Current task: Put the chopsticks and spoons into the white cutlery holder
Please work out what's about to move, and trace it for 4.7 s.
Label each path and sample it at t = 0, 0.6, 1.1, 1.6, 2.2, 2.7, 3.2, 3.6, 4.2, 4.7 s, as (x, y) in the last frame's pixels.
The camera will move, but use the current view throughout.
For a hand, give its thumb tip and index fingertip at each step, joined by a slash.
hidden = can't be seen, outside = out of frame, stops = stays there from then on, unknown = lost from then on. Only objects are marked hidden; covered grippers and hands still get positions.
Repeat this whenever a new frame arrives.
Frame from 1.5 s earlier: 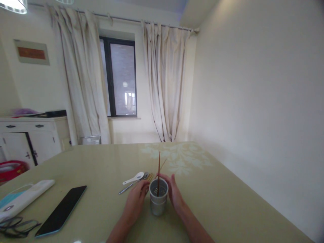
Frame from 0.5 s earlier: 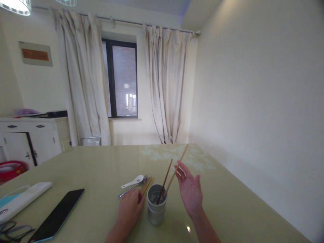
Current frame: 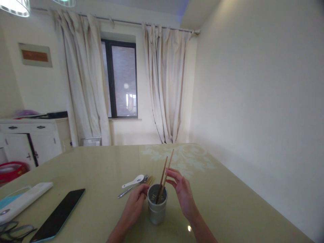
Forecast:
wooden chopstick: (167, 173) (158, 181) (158, 181) (158, 181) (158, 181) hidden hidden hidden hidden hidden
wooden chopstick: hidden hidden hidden (184, 168) (163, 180) (158, 182) hidden hidden hidden hidden
wooden chopstick: hidden hidden hidden hidden hidden (153, 182) (180, 171) (173, 176) (161, 180) (162, 179)
left hand: (146, 191)/(151, 191) (142, 191)/(145, 193) (144, 194)/(144, 198) (142, 188)/(143, 191) (140, 194)/(140, 199) (147, 189)/(148, 193) (140, 188)/(142, 190) (139, 194)/(140, 197) (140, 193)/(141, 197) (148, 190)/(152, 191)
right hand: (182, 176)/(167, 173) (171, 179)/(160, 180) (168, 177)/(155, 186) (186, 169)/(182, 166) (164, 179)/(166, 177) (159, 181)/(156, 187) (184, 168)/(183, 164) (178, 171)/(178, 167) (166, 177)/(165, 172) (164, 176)/(158, 181)

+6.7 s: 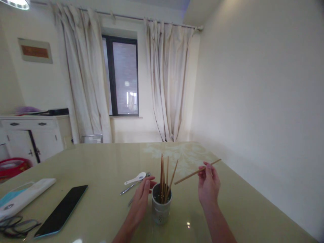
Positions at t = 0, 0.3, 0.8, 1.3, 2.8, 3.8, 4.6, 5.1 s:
white ceramic spoon: (137, 178) (137, 178) (137, 178) (139, 177) (160, 187) (157, 194) stops
large metal spoon: (134, 185) (134, 185) (134, 185) (134, 185) (134, 185) (156, 170) (170, 189) (170, 183)
wooden chopstick: (198, 171) (176, 179) (174, 182) hidden hidden hidden hidden hidden
left hand: (149, 179)/(154, 178) (151, 180)/(156, 181) (131, 182)/(132, 179) (130, 183)/(131, 181) (132, 186)/(132, 182) (144, 185)/(145, 178) (135, 185)/(135, 183) (134, 187)/(135, 192)
right hand: (208, 164)/(204, 164) (180, 169)/(177, 168) (182, 168)/(173, 173) unknown

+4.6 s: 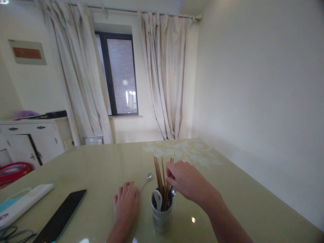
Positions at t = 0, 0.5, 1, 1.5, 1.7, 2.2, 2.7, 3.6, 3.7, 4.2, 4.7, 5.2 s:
white cutlery holder: (162, 211) (162, 211) (162, 211) (162, 211) (162, 211) (162, 211) (162, 211) (162, 211) (162, 211) (162, 211) (163, 206) (193, 179)
white ceramic spoon: (157, 198) (157, 198) (157, 198) (157, 198) (157, 198) (157, 198) (157, 198) (157, 198) (157, 198) (157, 198) (160, 195) (191, 170)
large metal spoon: (173, 193) (172, 188) (172, 188) (172, 188) (172, 188) (172, 188) (174, 187) (171, 187) (171, 184) (170, 183) (170, 188) (198, 167)
slim metal spoon: (145, 183) (144, 184) (151, 184) (166, 179) (165, 181) (165, 181) (165, 181) (165, 181) (165, 181) (165, 181) (169, 179) (195, 159)
bunch of wooden chopsticks: (158, 174) (158, 174) (158, 174) (158, 174) (158, 174) (158, 174) (158, 174) (158, 174) (158, 174) (158, 174) (162, 171) (190, 153)
pair of wooden chopsticks: hidden hidden hidden hidden hidden (168, 167) (168, 167) (168, 167) (168, 167) (168, 167) (175, 168) (200, 152)
left hand: (136, 187)/(136, 184) (136, 189)/(137, 194) (145, 194)/(147, 190) (155, 200)/(161, 192) (154, 198)/(159, 189) (151, 191)/(154, 182) (155, 193)/(159, 183) (155, 193)/(160, 186) (156, 193)/(161, 186) (156, 192)/(161, 186) (153, 188)/(158, 186) (154, 190)/(157, 187)
right hand: (170, 177)/(171, 179) (167, 174)/(169, 174) (155, 167)/(153, 174) (163, 165)/(165, 175) (167, 160)/(168, 168) (176, 179)/(171, 182) (171, 180)/(167, 178) (170, 183)/(167, 184) (169, 184)/(167, 185) (169, 182)/(168, 184) (157, 218)/(162, 181) (188, 176)/(193, 165)

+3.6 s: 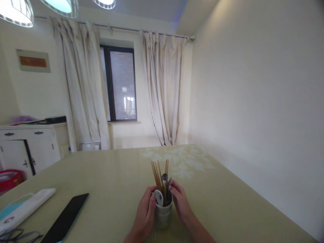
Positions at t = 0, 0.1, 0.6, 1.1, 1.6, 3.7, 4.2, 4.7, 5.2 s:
white cutlery holder: (163, 212) (163, 212) (163, 212) (162, 205) (189, 181) (197, 179) stops
white ceramic spoon: (158, 198) (158, 198) (158, 198) (159, 195) (187, 172) (196, 170) stops
large metal spoon: (169, 186) (169, 184) (168, 183) (168, 187) (192, 169) (202, 164) stops
slim metal spoon: (165, 181) (165, 181) (165, 181) (167, 180) (190, 162) (199, 160) stops
bunch of wooden chopsticks: (157, 176) (157, 176) (157, 176) (160, 173) (185, 157) (193, 156) stops
pair of wooden chopsticks: (167, 169) (167, 169) (167, 169) (172, 170) (194, 156) (202, 154) stops
left hand: (155, 194)/(159, 189) (155, 194)/(159, 188) (156, 193)/(159, 188) (152, 190)/(157, 189) (153, 192)/(156, 190) (164, 210)/(164, 209) (162, 208)/(163, 210) (152, 200)/(147, 207) (154, 198)/(158, 187)
right hand: (168, 185)/(165, 186) (167, 185)/(165, 187) (167, 183)/(166, 186) (157, 216)/(160, 183) (184, 179)/(189, 169) (148, 228)/(144, 204) (148, 217)/(145, 203) (189, 175)/(204, 167) (191, 170)/(208, 168)

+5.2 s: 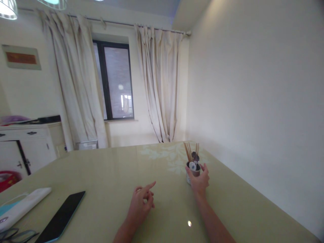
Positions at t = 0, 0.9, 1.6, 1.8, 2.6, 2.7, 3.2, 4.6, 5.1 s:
white cutlery holder: (193, 173) (159, 186) (148, 193) (147, 197) (147, 198) (147, 198) (147, 197) (147, 189) (147, 189)
white ceramic spoon: (192, 166) (157, 177) (146, 186) stops
large metal spoon: (196, 160) (163, 169) (151, 176) stops
slim metal spoon: (194, 156) (160, 164) (148, 170) stops
bunch of wooden chopsticks: (188, 152) (154, 161) (143, 166) (142, 167) (142, 166) (142, 166) (141, 164) (135, 158) (125, 160)
pair of wooden chopsticks: (197, 149) (163, 156) (152, 160) (153, 160) (149, 156) (149, 156) (149, 156) (149, 156) (151, 158)
left hand: (151, 194)/(155, 183) (156, 198)/(150, 174) (148, 204)/(149, 177) (139, 181)/(141, 169) (146, 155)/(147, 157) (145, 154)/(145, 155) (142, 148)/(143, 150) (132, 142)/(132, 142) (124, 140)/(124, 142)
right hand: (187, 165)/(203, 163) (152, 183)/(164, 167) (141, 195)/(150, 175) (139, 197)/(149, 175) (139, 200)/(150, 177) (139, 199)/(150, 177) (139, 198)/(149, 177) (135, 172)/(139, 178) (152, 150)/(150, 150)

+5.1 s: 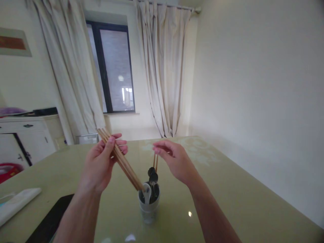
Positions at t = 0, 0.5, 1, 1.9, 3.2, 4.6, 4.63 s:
bunch of wooden chopsticks: (122, 161) (125, 191) (130, 192) (123, 210) (129, 193) (124, 202) (124, 202)
pair of wooden chopsticks: (155, 163) (157, 165) (158, 167) (160, 150) (133, 192) hidden hidden
left hand: (120, 136)/(121, 138) (140, 165)/(135, 170) (140, 177)/(139, 174) (159, 154)/(164, 151) (129, 178)/(128, 177) (156, 172)/(154, 172) (156, 172)/(154, 172)
right hand: (155, 149)/(153, 148) (154, 159)/(154, 164) (158, 153)/(158, 158) (163, 141)/(163, 149) (156, 169)/(151, 170) (156, 166)/(154, 168) (156, 167)/(154, 168)

